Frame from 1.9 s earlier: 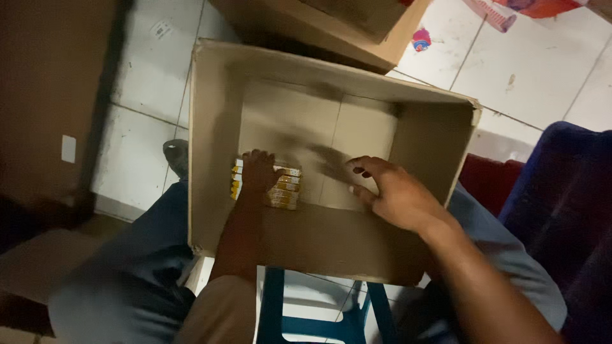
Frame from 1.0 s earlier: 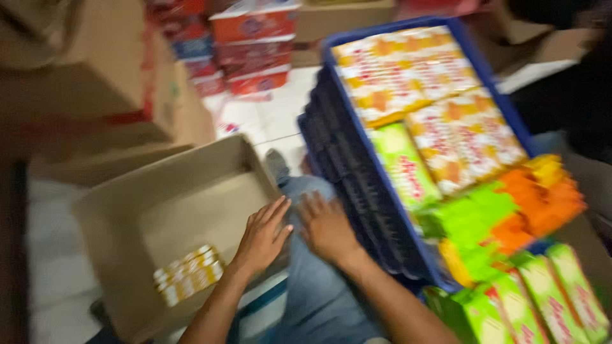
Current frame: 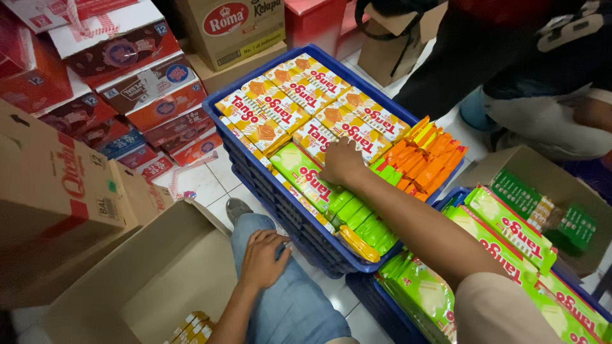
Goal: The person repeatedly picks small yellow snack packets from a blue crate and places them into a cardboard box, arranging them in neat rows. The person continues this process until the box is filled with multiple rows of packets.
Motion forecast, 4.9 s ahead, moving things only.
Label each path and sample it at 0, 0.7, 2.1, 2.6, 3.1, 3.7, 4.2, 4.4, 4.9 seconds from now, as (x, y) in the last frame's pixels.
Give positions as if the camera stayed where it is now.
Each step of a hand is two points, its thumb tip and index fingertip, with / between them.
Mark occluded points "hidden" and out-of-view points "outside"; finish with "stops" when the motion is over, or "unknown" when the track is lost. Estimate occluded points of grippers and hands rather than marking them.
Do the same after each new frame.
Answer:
yellow Tango wafer packet: (318, 143) (311, 140) (133, 328) (170, 336) (175, 337) (171, 333) (169, 336) (167, 334) (179, 314)
left hand: (290, 248)/(291, 242) (281, 254)/(282, 247) (123, 330)/(124, 325) (165, 330)/(167, 327) (176, 324)/(175, 325) (165, 327)/(163, 327) (165, 328)/(160, 320) (163, 322)/(160, 317) (116, 312)/(129, 299)
right hand: (318, 177)/(333, 149) (302, 169)/(331, 129) (172, 294)/(169, 291) (196, 295)/(202, 294) (197, 294)/(201, 294) (198, 291)/(201, 291) (188, 290)/(198, 293) (190, 294)/(192, 291) (153, 265)/(145, 265)

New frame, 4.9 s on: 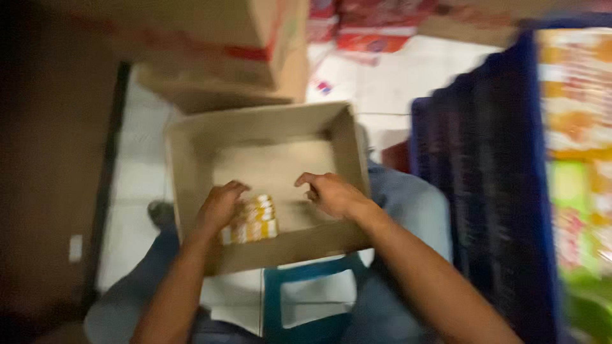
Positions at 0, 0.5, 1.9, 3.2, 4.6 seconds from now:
yellow Tango wafer packet: hidden outside outside (270, 224) (236, 202)
left hand: (238, 200)/(251, 193) (508, 286)/(525, 272) outside (252, 228)/(247, 198) (242, 204)/(245, 197)
right hand: (310, 193)/(299, 185) outside outside (300, 222)/(290, 209) (270, 175)/(264, 169)

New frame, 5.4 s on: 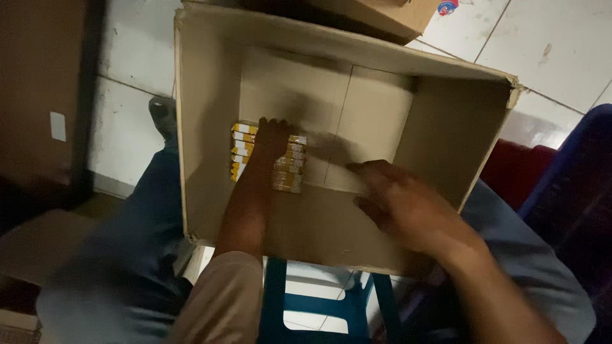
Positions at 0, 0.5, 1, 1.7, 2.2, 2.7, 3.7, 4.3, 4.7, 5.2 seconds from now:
yellow Tango wafer packet: (270, 135) (268, 136) (282, 137) stops
yellow Tango wafer packet: outside outside outside outside outside outside outside outside (349, 274) (290, 128)
left hand: (284, 137)/(291, 134) (309, 154)/(314, 139) (446, 232)/(451, 228) outside outside outside outside outside (322, 282)/(355, 261) (284, 132)/(293, 125)
right hand: (358, 195)/(349, 172) (374, 200)/(363, 183) (449, 227)/(440, 188) outside outside outside outside outside (362, 321)/(344, 269) (407, 186)/(406, 150)

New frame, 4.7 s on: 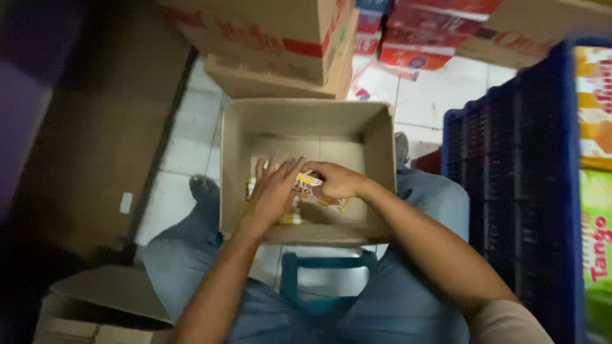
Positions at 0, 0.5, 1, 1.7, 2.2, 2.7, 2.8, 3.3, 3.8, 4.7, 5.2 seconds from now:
yellow Tango wafer packet: (311, 189) (277, 166) (273, 175) (274, 175) (274, 181) (275, 181) (275, 182) (275, 182) (274, 179) (273, 175) (276, 173)
left hand: (295, 191)/(303, 158) (273, 167)/(278, 162) (272, 172)/(276, 169) (291, 167)/(284, 170) (291, 175)/(287, 176) (294, 187)/(288, 175) (292, 190)/(289, 175) (290, 191)/(287, 172) (290, 192)/(291, 172) (298, 178)/(291, 165) (330, 151)/(333, 144)
right hand: (314, 189)/(302, 173) (327, 137)/(325, 127) (336, 140)/(323, 126) (331, 144)/(321, 133) (335, 146)/(320, 132) (336, 147)/(323, 133) (335, 147)/(323, 133) (337, 148)/(322, 133) (332, 143)/(322, 132) (330, 143)/(323, 132) (354, 145)/(344, 135)

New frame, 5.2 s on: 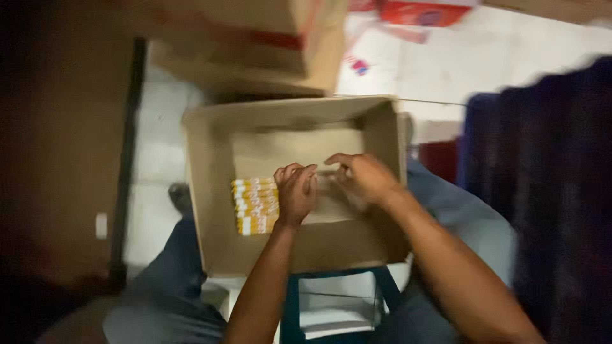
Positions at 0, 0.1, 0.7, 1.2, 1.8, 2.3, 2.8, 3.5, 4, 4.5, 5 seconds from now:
yellow Tango wafer packet: hidden hidden outside outside outside outside outside (252, 205) (249, 172) (256, 181) (255, 179)
left hand: (312, 179)/(315, 170) (335, 186)/(339, 172) outside outside outside outside outside (251, 215)/(255, 202) (250, 179)/(253, 173) (255, 184)/(257, 180) (256, 177)/(260, 176)
right hand: (339, 182)/(326, 169) (354, 190)/(343, 177) outside outside outside outside outside (294, 219)/(281, 188) (306, 165)/(299, 146) stops

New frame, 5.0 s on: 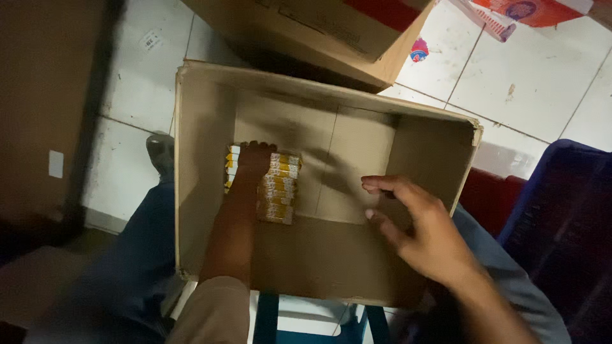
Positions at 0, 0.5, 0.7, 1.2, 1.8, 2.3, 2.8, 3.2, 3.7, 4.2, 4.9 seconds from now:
yellow Tango wafer packet: outside outside outside outside outside outside outside outside hidden outside (261, 259)
left hand: (267, 153)/(271, 151) (265, 156)/(268, 151) (267, 161)/(271, 151) (319, 185)/(327, 167) outside outside outside outside unknown
right hand: (375, 218)/(366, 186) (378, 216)/(369, 184) (380, 218)/(368, 184) (405, 207)/(398, 185) unknown

